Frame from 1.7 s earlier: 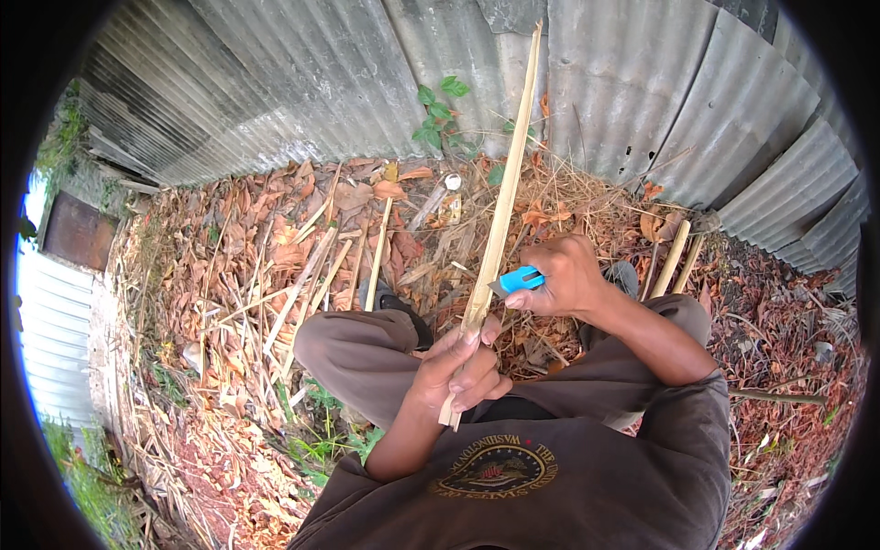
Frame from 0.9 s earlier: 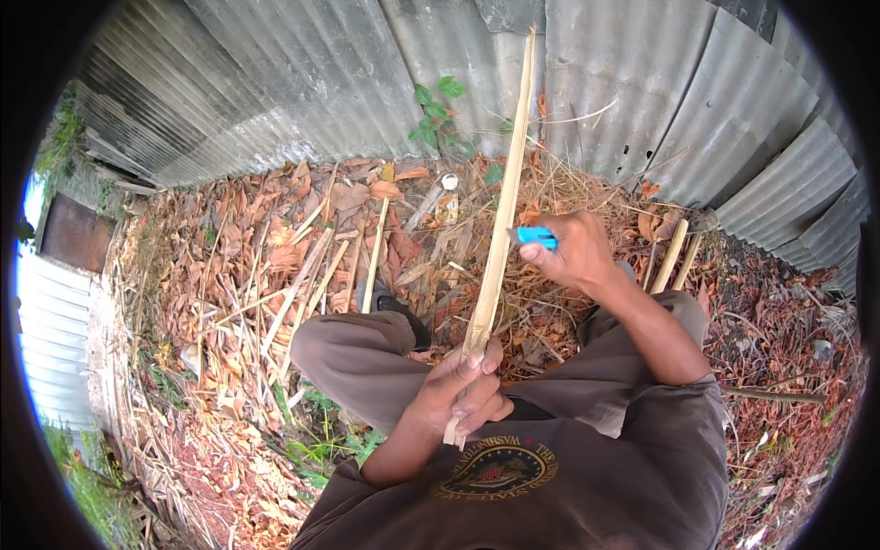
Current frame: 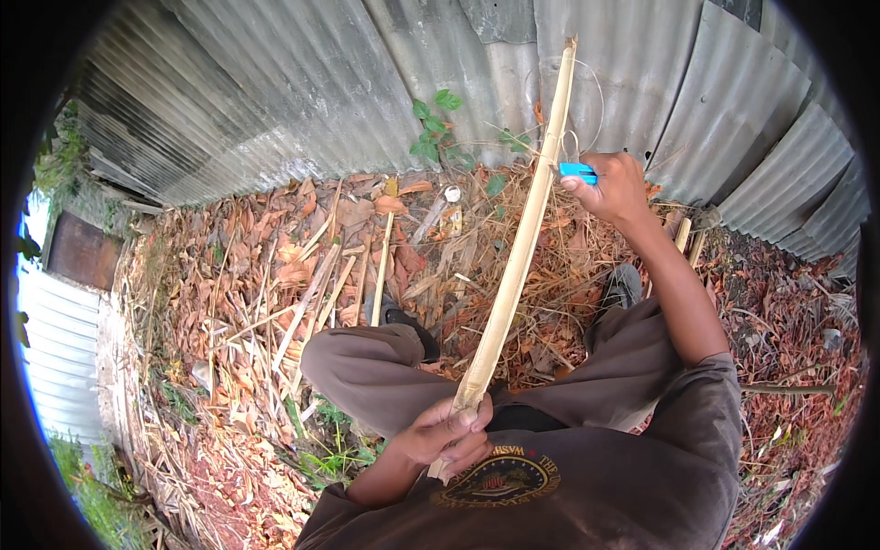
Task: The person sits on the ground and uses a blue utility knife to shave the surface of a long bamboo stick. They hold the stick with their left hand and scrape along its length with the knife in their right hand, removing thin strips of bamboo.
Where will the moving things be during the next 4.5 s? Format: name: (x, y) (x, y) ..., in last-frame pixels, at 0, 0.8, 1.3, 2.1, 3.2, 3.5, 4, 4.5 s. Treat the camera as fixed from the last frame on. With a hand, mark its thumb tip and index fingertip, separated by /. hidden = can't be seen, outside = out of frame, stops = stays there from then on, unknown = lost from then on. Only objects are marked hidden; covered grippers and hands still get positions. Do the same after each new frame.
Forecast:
long bamboo stick: (520, 261) (580, 339) (449, 235) (483, 235) (521, 257) (521, 284) (454, 266) (490, 228)
blue utility knife: (577, 172) (558, 206) (544, 229) (525, 234) (571, 162) (600, 139) (667, 159) (517, 279)
left hand: (465, 409)/(473, 431) (403, 461)/(410, 472) (454, 328)/(468, 339) (488, 328)/(500, 345) (500, 385)/(505, 403) (462, 426)/(467, 443) (427, 391)/(436, 404) (468, 340)/(479, 351)
right hand: (554, 186)/(587, 178) (683, 154)/(695, 184) (520, 245)/(551, 241) (500, 254)/(539, 239) (543, 172)/(576, 174) (580, 141)/(609, 144) (646, 146)/(663, 178) (497, 310)/(528, 278)

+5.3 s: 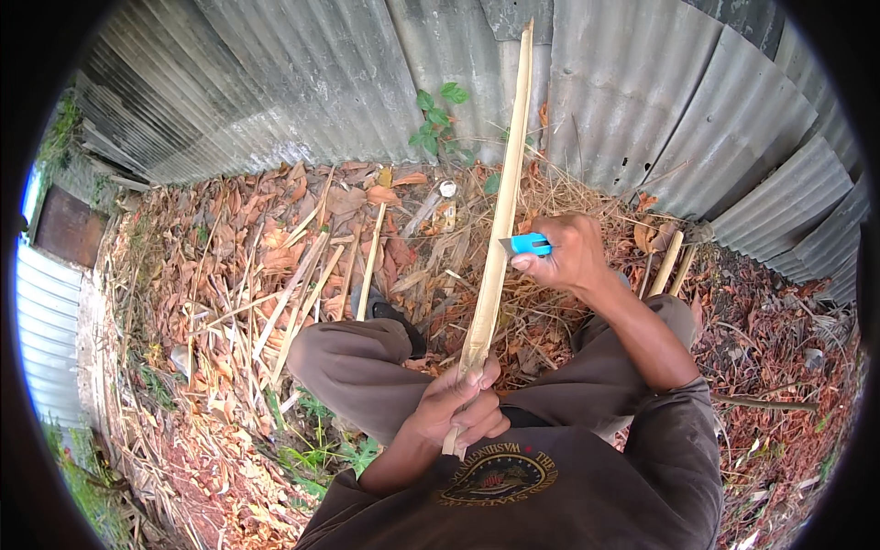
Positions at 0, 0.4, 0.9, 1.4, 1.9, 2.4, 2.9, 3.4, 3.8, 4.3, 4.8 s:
long bamboo stick: (499, 243) (540, 267) (576, 347) (469, 236) (489, 233) (518, 256) (498, 241) (536, 269) (540, 295) (420, 311) (484, 216)
blue utility knife: (531, 245) (612, 138) (599, 172) (583, 209) (515, 253) (558, 197) (533, 227) (601, 160) (642, 147) (598, 195) (525, 268)
left hand: (468, 370)/(479, 388) (462, 428)/(465, 448) (409, 475)/(411, 486) (448, 362)/(450, 371) (482, 361)/(476, 355) (485, 388)/(474, 369) (469, 380)/(466, 358) (469, 429)/(465, 406) (445, 449)/(447, 428) (380, 457)/(382, 449) (480, 325)/(473, 320)
right hand: (510, 257)/(546, 243) (589, 136)/(614, 150) (693, 168)/(698, 205) (567, 214)/(588, 225) (493, 272)/(536, 258) (530, 216)/(569, 224) (516, 235)/(555, 222) (582, 164)/(610, 168) (627, 147)/(651, 157) (673, 180)/(693, 202) (507, 291)/(545, 265)

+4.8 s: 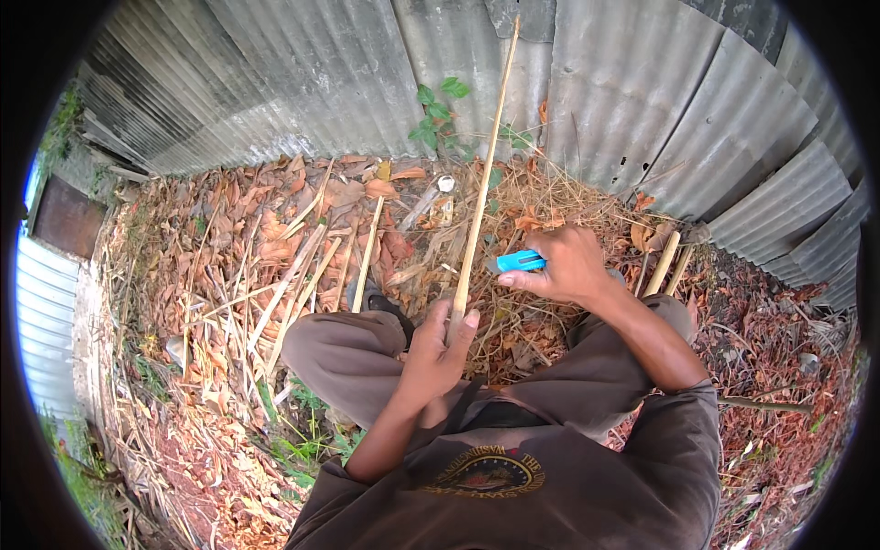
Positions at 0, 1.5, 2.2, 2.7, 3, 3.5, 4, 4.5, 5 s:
long bamboo stick: (480, 209) (523, 272) (504, 222) (506, 229) (506, 227) (519, 249) (528, 254) (508, 238) (522, 251)
blue utility knife: (520, 261) (651, 177) (517, 278) (513, 284) (515, 271) (544, 239) (570, 196) (545, 221) (585, 161)
left hand: (474, 317)/(467, 312) (455, 392)/(487, 382) (481, 323)/(510, 309) (489, 341)/(506, 326) (488, 340)/(506, 324) (495, 363)/(507, 342) (492, 379)/(488, 351) (485, 366)/(467, 331) (474, 399)/(464, 363)
right hand: (501, 283)/(539, 259) (635, 159)/(644, 183) (503, 299)/(536, 269) (497, 302)/(528, 276) (498, 287)/(532, 267) (524, 252)/(559, 247) (552, 202)/(580, 210) (525, 234)/(565, 223) (571, 172)/(602, 172)

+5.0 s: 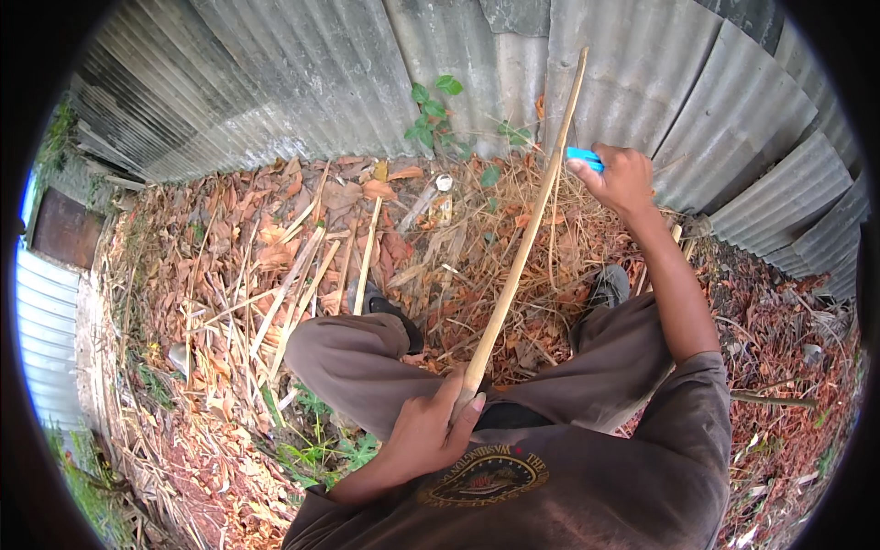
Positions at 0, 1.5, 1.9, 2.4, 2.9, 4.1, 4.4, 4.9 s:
long bamboo stick: (523, 254) (515, 223) (530, 245) (520, 259) (563, 306) (555, 274) (554, 282) (558, 273)
blue utility knife: (584, 158) (541, 231) (578, 175) (556, 231) (680, 143) (642, 157) (643, 157) (650, 150)
left hand: (478, 407)/(467, 369) (501, 336)/(492, 305) (495, 372)/(486, 337) (485, 394)/(479, 359) (468, 459)/(473, 426) (437, 410)/(482, 416) (444, 412)/(482, 413) (465, 428)/(476, 403)
right hand: (570, 171)/(602, 169) (516, 254)/(558, 239) (546, 195)/(581, 207) (542, 230)/(575, 223) (662, 131)/(674, 166) (648, 137)/(614, 139) (627, 146)/(614, 137) (628, 142)/(624, 146)

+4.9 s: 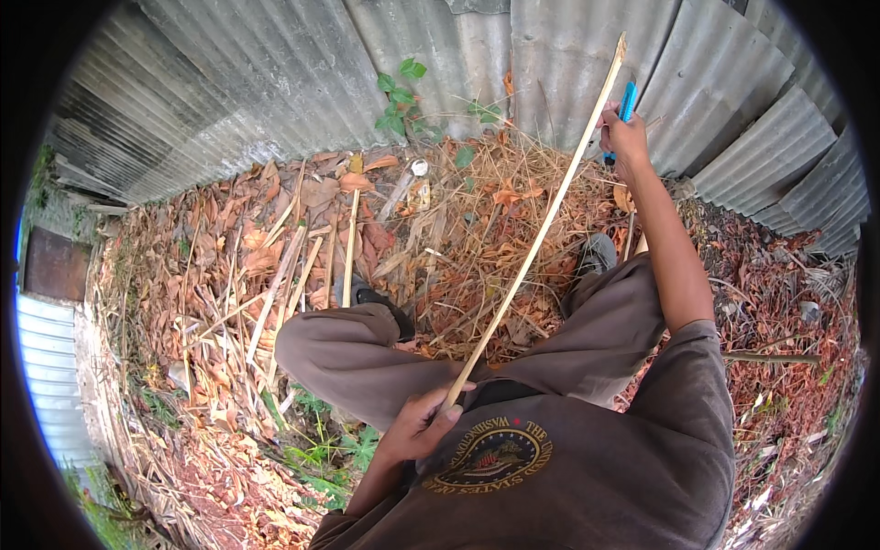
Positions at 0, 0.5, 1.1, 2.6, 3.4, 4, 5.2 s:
long bamboo stick: (538, 243) (490, 212) (509, 225) (504, 240) (543, 274) (550, 240) (503, 173)
blue utility knife: (623, 114) (537, 204) (541, 165) (542, 177) (629, 99) (619, 136) (541, 135)
left hand: (459, 409)/(468, 383) (454, 381)/(461, 361) (467, 391)/(479, 371) (460, 407)/(466, 385) (456, 437)/(465, 415) (469, 376)/(503, 376) (499, 241)/(509, 246)
right hand: (599, 107)/(596, 112) (525, 221)/(545, 193) (520, 178)/(559, 168) (523, 188)/(558, 181) (593, 91)/(614, 121) (604, 109)/(592, 132) (505, 141)/(518, 156)

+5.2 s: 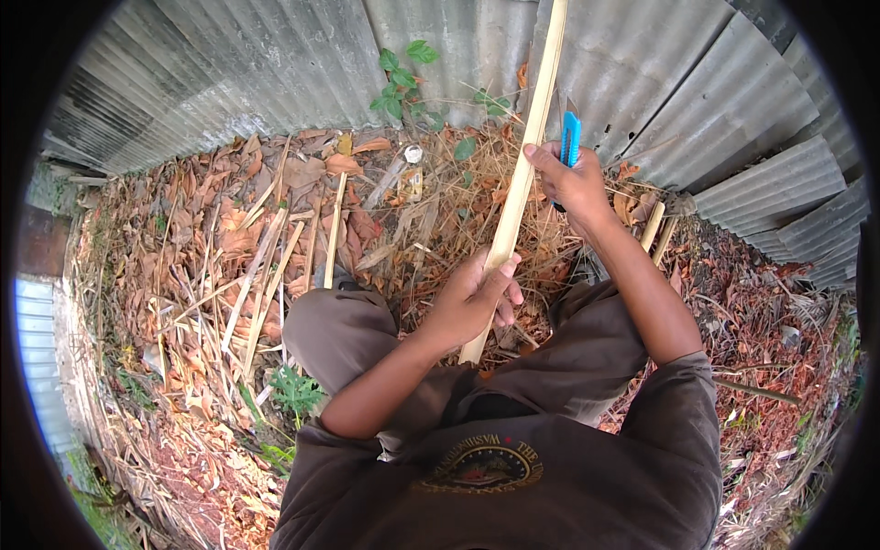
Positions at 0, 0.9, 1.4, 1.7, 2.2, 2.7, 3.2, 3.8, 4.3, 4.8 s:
long bamboo stick: (521, 186) (508, 200) (512, 217) (514, 225) (509, 243) (555, 263) (546, 280) (446, 283) (496, 218) (490, 225)
blue utility knife: (568, 148) (534, 223) (533, 232) (542, 223) (531, 251) (615, 137) (616, 149) (663, 200) (522, 259) (520, 252)
left hand: (510, 263)/(517, 266) (482, 274)/(485, 303) (491, 301)/(496, 328) (491, 306)/(497, 333) (488, 325)/(492, 351) (506, 370)/(501, 397) (487, 416)/(481, 435) (403, 411)/(413, 427) (481, 321)/(492, 347) (482, 325)/(485, 353)
right hand: (527, 149)/(539, 168) (514, 238)/(558, 215) (521, 239)/(555, 225) (522, 241)/(562, 225) (515, 273)/(547, 247) (584, 142)/(603, 160) (612, 138)/(628, 157) (656, 183)/(666, 205) (503, 291)/(535, 257) (501, 283)/(544, 240)

